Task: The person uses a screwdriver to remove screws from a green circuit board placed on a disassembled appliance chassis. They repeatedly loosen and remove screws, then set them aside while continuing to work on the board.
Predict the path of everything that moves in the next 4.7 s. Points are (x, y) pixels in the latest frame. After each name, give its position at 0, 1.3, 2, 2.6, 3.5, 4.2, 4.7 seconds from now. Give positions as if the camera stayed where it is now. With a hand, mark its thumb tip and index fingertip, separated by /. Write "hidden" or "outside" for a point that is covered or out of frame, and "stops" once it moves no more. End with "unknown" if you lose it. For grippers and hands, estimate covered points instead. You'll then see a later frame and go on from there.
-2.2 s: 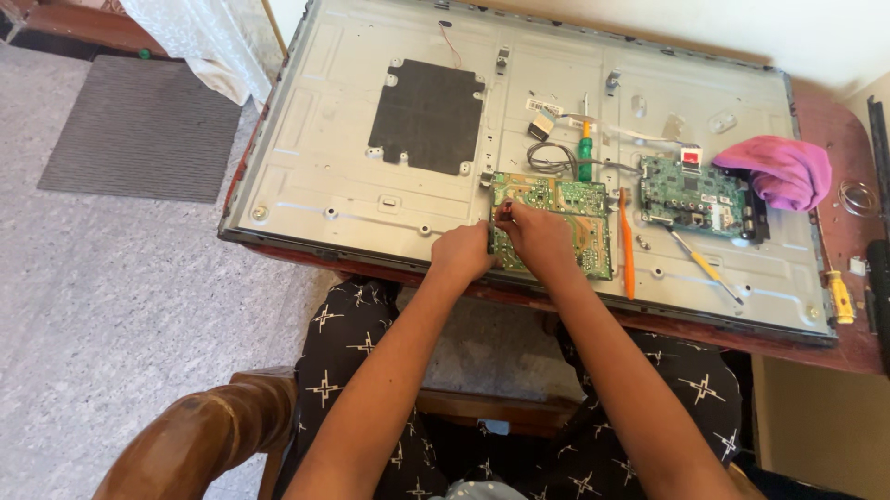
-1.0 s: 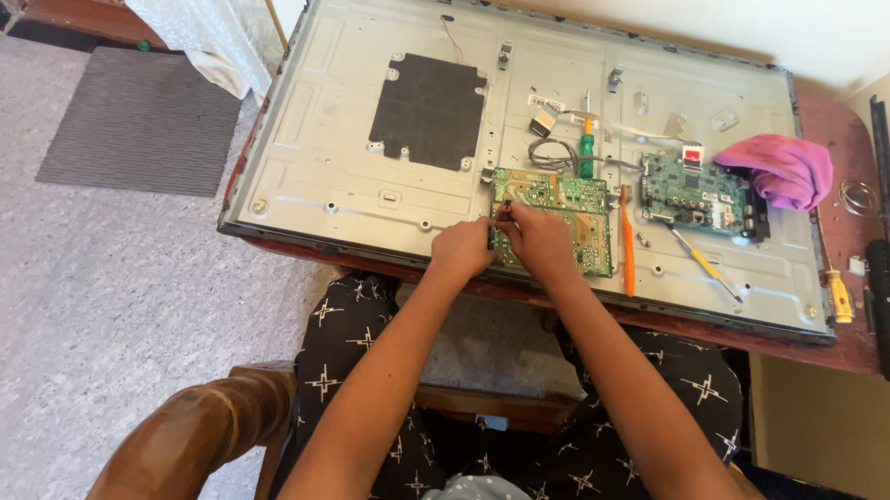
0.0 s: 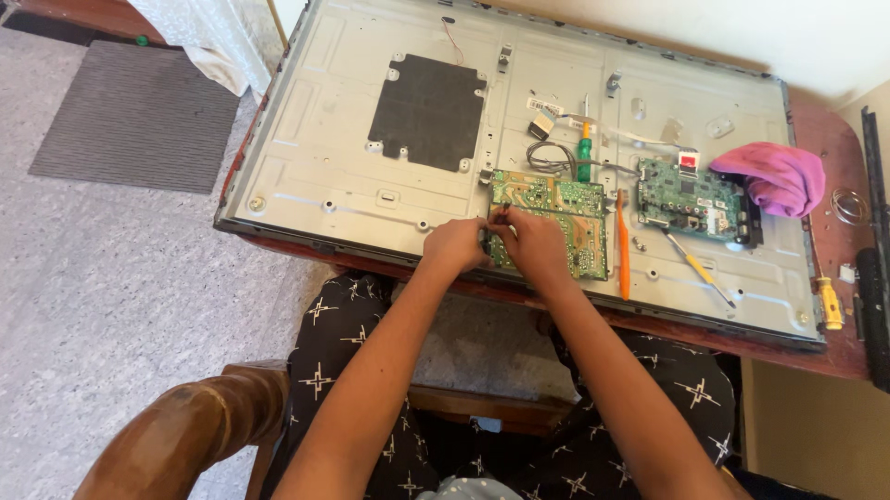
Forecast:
small red and black screwdriver: (501, 219) (503, 226) (501, 228) (501, 226) (513, 224) (516, 226) (510, 235)
right hand: (491, 224)/(497, 221) (493, 238)/(500, 234) (493, 239)/(502, 233) (493, 238)/(499, 232) (498, 246)/(506, 241) stops

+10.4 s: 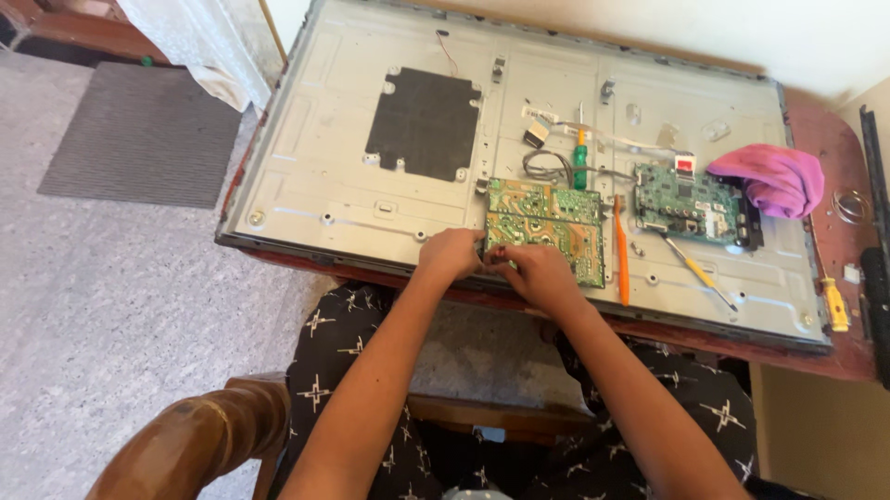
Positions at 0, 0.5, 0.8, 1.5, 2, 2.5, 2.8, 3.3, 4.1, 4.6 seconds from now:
small red and black screwdriver: (498, 254) (496, 256) (510, 246) (593, 248) (548, 226) (521, 241) (520, 237) (501, 239) (491, 247) (514, 242)
right hand: (496, 267)/(491, 258) (493, 269)/(489, 260) (496, 258)/(498, 252) (556, 251)/(562, 242) (549, 224)/(543, 231) (499, 260)/(506, 251) (504, 252)/(506, 243) (498, 251)/(499, 242) (495, 259)/(496, 250) (502, 263)/(505, 253)

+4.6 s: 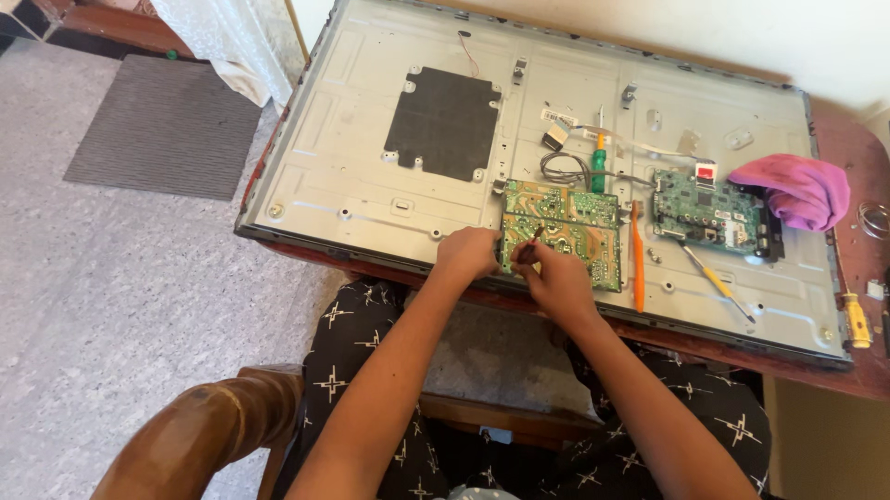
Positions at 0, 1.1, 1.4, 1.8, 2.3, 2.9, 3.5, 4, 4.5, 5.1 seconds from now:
small red and black screwdriver: (530, 249) (540, 229) (512, 199) (509, 193) stops
orange toothbrush: (638, 257) (638, 257) (637, 259) (657, 231) (604, 258) (584, 262) (579, 272) (560, 268) (576, 247) (556, 287)
left hand: (496, 271)/(498, 236) (546, 242)/(551, 232) (533, 210)/(532, 200) (527, 204)/(526, 194) stops
right hand: (517, 269)/(520, 259) (547, 276)/(543, 255) (628, 281)/(644, 254) (672, 267)/(660, 234) (619, 278)/(589, 254) (600, 279)/(565, 259) (600, 280)/(569, 264) (600, 282)/(571, 264) (609, 272)/(582, 249) (607, 293)/(568, 271)

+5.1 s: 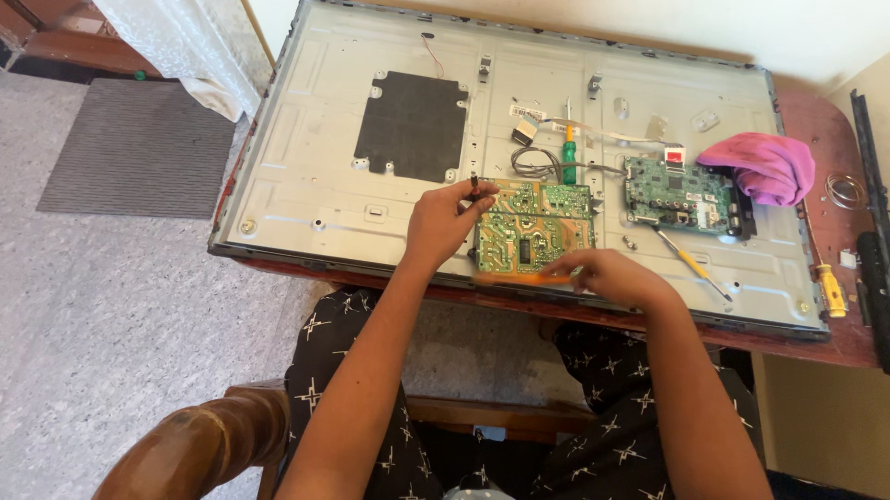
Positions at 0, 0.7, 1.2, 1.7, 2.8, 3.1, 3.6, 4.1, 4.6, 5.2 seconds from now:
small red and black screwdriver: (474, 190) (476, 193) (482, 198) (501, 215) (506, 242) (503, 247) (492, 245) (491, 244) (493, 249) (488, 242)
orange toothbrush: (534, 279) (542, 256) (620, 219) (611, 230) stops
left hand: (494, 201)/(495, 190) (496, 203)/(496, 193) (499, 211)/(500, 200) (515, 222)/(516, 205) (490, 235)/(471, 221) (476, 249)/(466, 258) (477, 248)/(474, 243) stops
right hand: (589, 280)/(549, 261) (592, 267)/(559, 243) (625, 248)/(617, 229) (543, 241)/(542, 220) (494, 255)/(501, 242) (491, 260)/(495, 248) (488, 255)/(488, 246) (486, 258)/(487, 242) (489, 264)/(489, 248) (487, 257)/(489, 241)

